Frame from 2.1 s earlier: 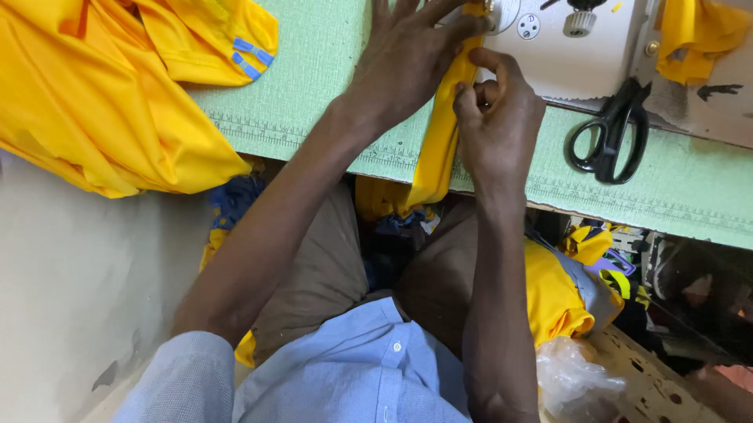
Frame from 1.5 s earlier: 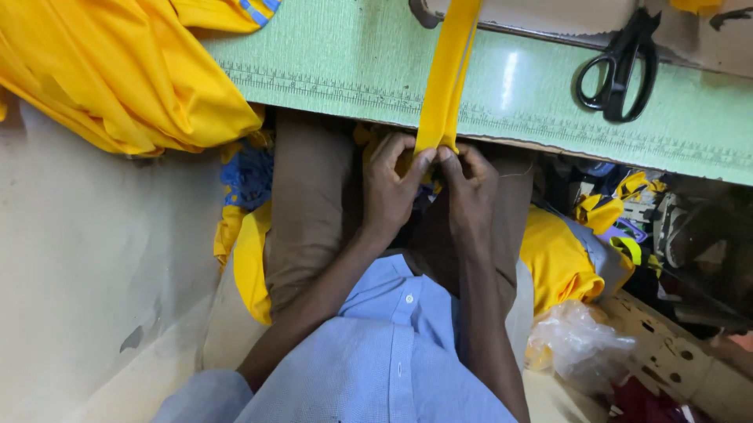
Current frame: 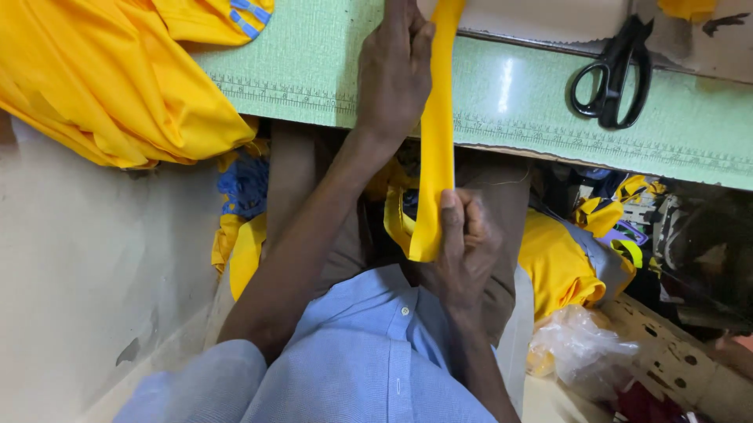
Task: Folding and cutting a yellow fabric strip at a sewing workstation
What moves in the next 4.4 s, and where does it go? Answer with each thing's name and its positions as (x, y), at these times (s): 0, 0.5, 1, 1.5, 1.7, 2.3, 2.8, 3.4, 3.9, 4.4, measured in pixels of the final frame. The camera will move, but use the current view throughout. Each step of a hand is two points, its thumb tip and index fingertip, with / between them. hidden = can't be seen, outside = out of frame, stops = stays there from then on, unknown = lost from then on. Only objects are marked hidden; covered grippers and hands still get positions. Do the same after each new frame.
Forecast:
yellow fabric strip with grey piping: (438, 129) (438, 128) (445, 78) (454, 58) (452, 47) (453, 54) (437, 87) (428, 144) (437, 111) (439, 129)
left hand: (429, 27)/(423, 25) (443, 98)/(465, 51) (453, 10)/outside (449, 101)/(468, 57) (449, 66)/(471, 27) (445, 59)/(474, 12) (416, 162)/(411, 162) (430, 172)/(429, 166) (438, 177)/(434, 180) (435, 16)/(432, 29)
right hand: (454, 197)/(441, 209) (430, 208)/(438, 197) (441, 135)/(450, 108) (446, 131)/(453, 101) (451, 97)/(455, 66) (458, 91)/(463, 61) (433, 169)/(425, 171) (434, 187)/(417, 183) (433, 152)/(431, 158) (452, 178)/(440, 190)

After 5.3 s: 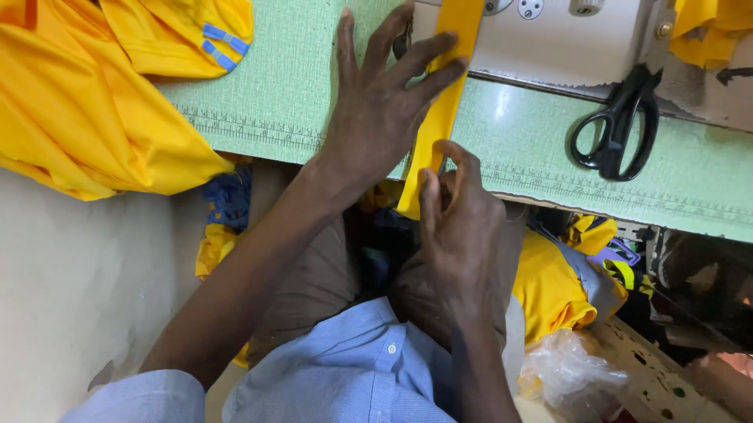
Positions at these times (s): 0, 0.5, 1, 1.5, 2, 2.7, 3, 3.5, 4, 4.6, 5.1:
yellow fabric strip with grey piping: (440, 115) (439, 117) (431, 116) (433, 118) (427, 165) (434, 155) (433, 168) (432, 170) (437, 117) (431, 113) (446, 87)
left hand: (417, 95)/(460, 64) (443, 91)/(465, 47) unknown
right hand: (430, 173)/(436, 151) (440, 133)/(450, 100) (455, 74)/(462, 35) (434, 217)/(440, 204) (434, 228)/(420, 230) (434, 212)/(426, 204) (438, 223)/(425, 216) (424, 243)/(436, 225) (430, 179)/(434, 159) (449, 98)/(457, 68) (445, 201)/(440, 203)

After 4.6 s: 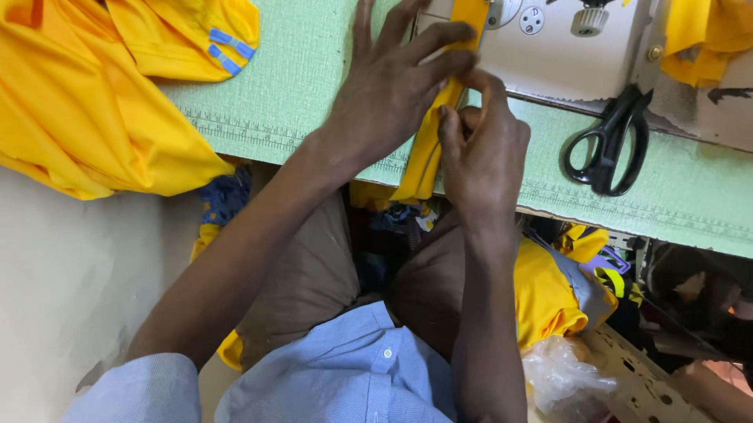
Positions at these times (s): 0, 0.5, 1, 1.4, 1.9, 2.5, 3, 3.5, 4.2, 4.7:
yellow fabric strip with grey piping: (432, 123) (448, 99) (428, 163) (425, 187) (436, 168) (424, 191) (428, 174) (445, 114) (429, 129) (433, 130)
left hand: (445, 81)/(472, 60) (421, 156)/(443, 128) (390, 224)/(395, 220) (410, 225)/(411, 225) (420, 244)/(414, 245) (424, 103)/(426, 76) (435, 144)/(460, 111) (444, 59)/(479, 31) (465, 37)/(489, 12) (392, 216)/(379, 191)
right hand: (450, 109)/(459, 80) (444, 210)/(438, 211) (419, 238)/(410, 241) (433, 241)/(415, 239) (430, 228)/(422, 220) (429, 259)/(414, 267) (413, 252)/(424, 240) (429, 175)/(443, 142) (459, 90)/(473, 45) (420, 204)/(427, 191)

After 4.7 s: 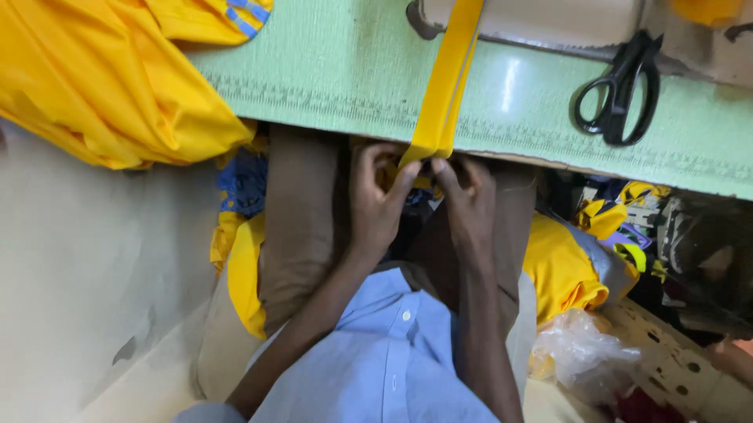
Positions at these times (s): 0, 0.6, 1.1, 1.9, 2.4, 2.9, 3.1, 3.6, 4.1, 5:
yellow fabric strip with grey piping: (449, 80) (441, 142) (452, 109) (442, 138) (457, 75) (464, 68) (448, 73) (460, 59) (444, 82) (442, 119)
left hand: (411, 166)/(398, 146) (428, 174)/(428, 175) (434, 192)/(429, 193) (434, 72)/(484, 37) (455, 45)/(490, 2) (463, 61)/(483, 36) (462, 21)/outside (446, 73)/(469, 44) (418, 168)/(415, 164) (433, 195)/(428, 197)
right hand: (439, 157)/(444, 147) (451, 193)/(435, 191) (444, 172)/(435, 173) (431, 206)/(444, 195) (445, 142)/(457, 116) (462, 93)/(471, 57) (467, 50)/(476, 11) (464, 106)/(464, 93) (439, 172)/(435, 174) (441, 191)/(433, 184)

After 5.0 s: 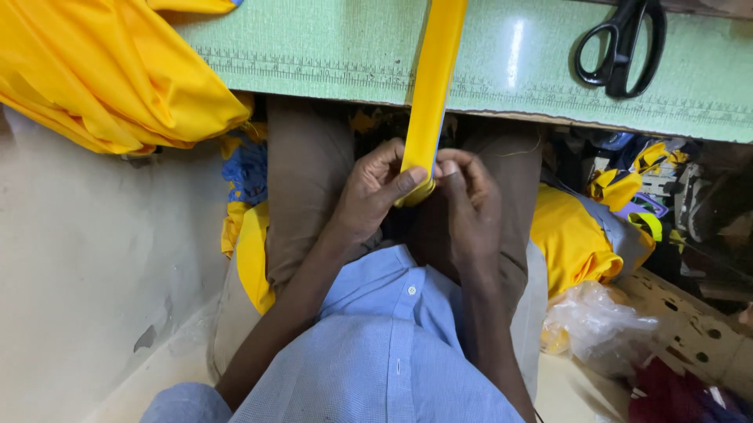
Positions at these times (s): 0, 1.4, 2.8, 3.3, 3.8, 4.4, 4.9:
yellow fabric strip with grey piping: (432, 92) (442, 60) (445, 5) (444, 40) (451, 54) (434, 116) (444, 76)
left hand: (427, 169)/(423, 172) (446, 29)/outside (438, 65)/(457, 32) (418, 137)/(417, 135) (428, 153)/(429, 149) (432, 156)/(430, 159) (428, 158)/(424, 159)
right hand: (436, 166)/(428, 160) (432, 133)/(442, 109) (455, 100)/(456, 97) (441, 146)/(437, 149) (448, 160)/(445, 165) (433, 176)/(419, 173) (438, 145)/(431, 148)

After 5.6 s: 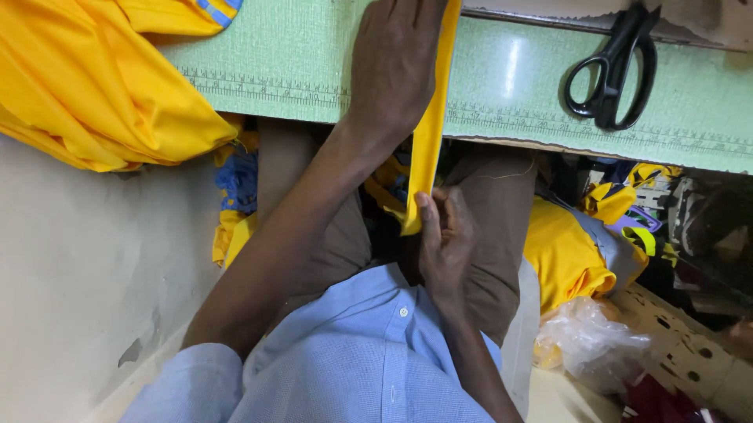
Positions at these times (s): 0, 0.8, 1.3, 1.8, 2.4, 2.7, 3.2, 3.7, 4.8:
yellow fabric strip with grey piping: (431, 123) (433, 74) (439, 76) (438, 41) (436, 55) (437, 80) (430, 122) (429, 141) (432, 110)
left hand: (408, 25)/outside outside (433, 78)/(453, 37) outside (410, 164)/(411, 156) (408, 156)/(407, 158) (419, 176)/(413, 171) (418, 181)/(412, 174) (414, 189)/(411, 186)
right hand: (426, 196)/(421, 202) (426, 143)/(438, 120) (426, 130)/(439, 96) (453, 34)/outside (446, 165)/(447, 153) (435, 166)/(430, 161) (441, 187)/(431, 187) (441, 200)/(428, 204) (424, 181)/(418, 185)

